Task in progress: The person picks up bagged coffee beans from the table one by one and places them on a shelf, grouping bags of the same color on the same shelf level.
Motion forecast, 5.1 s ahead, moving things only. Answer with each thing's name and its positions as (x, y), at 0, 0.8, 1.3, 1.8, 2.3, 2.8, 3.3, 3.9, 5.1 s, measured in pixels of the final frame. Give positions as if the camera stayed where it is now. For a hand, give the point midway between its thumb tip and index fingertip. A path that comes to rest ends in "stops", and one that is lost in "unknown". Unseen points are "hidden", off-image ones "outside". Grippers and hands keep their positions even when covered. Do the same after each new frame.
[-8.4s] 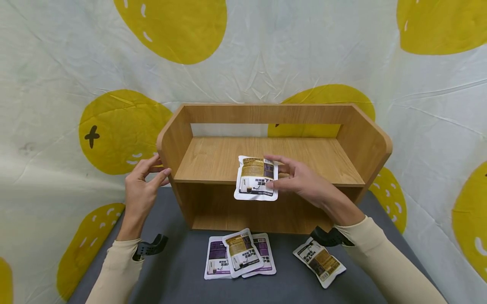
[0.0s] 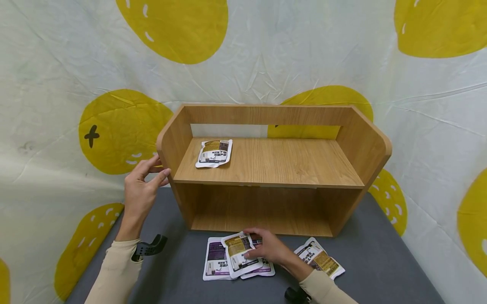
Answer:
yellow and white coffee bean bag: (241, 254) (237, 257) (240, 255) (240, 254) (245, 253) (248, 255) (249, 252) (250, 247) (248, 236)
right hand: (248, 245) (237, 250) (238, 252) (240, 249) (242, 249) (249, 250) (252, 247) (255, 243) (254, 232)

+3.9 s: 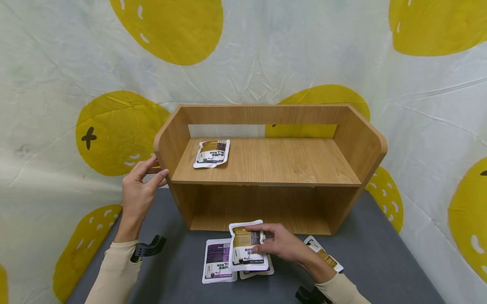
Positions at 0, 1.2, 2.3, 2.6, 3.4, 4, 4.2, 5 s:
yellow and white coffee bean bag: (248, 246) (246, 235) (247, 214) (246, 207) (255, 182) (257, 170) (257, 167) (255, 157)
right hand: (253, 242) (252, 231) (255, 210) (255, 202) (265, 176) (268, 165) (268, 162) (266, 153)

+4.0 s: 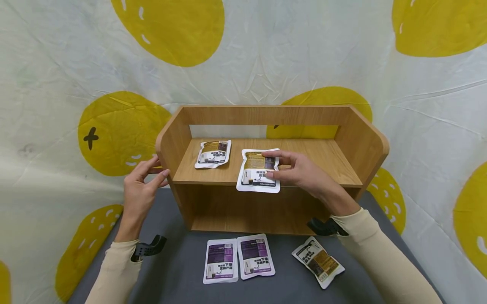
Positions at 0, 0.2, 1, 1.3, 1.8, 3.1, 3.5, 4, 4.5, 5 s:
yellow and white coffee bean bag: (259, 171) (258, 167) (256, 158) stops
right hand: (270, 166) (269, 162) (267, 153) (267, 150) (265, 147) (272, 147) (279, 149) (284, 153) (288, 170) (293, 191)

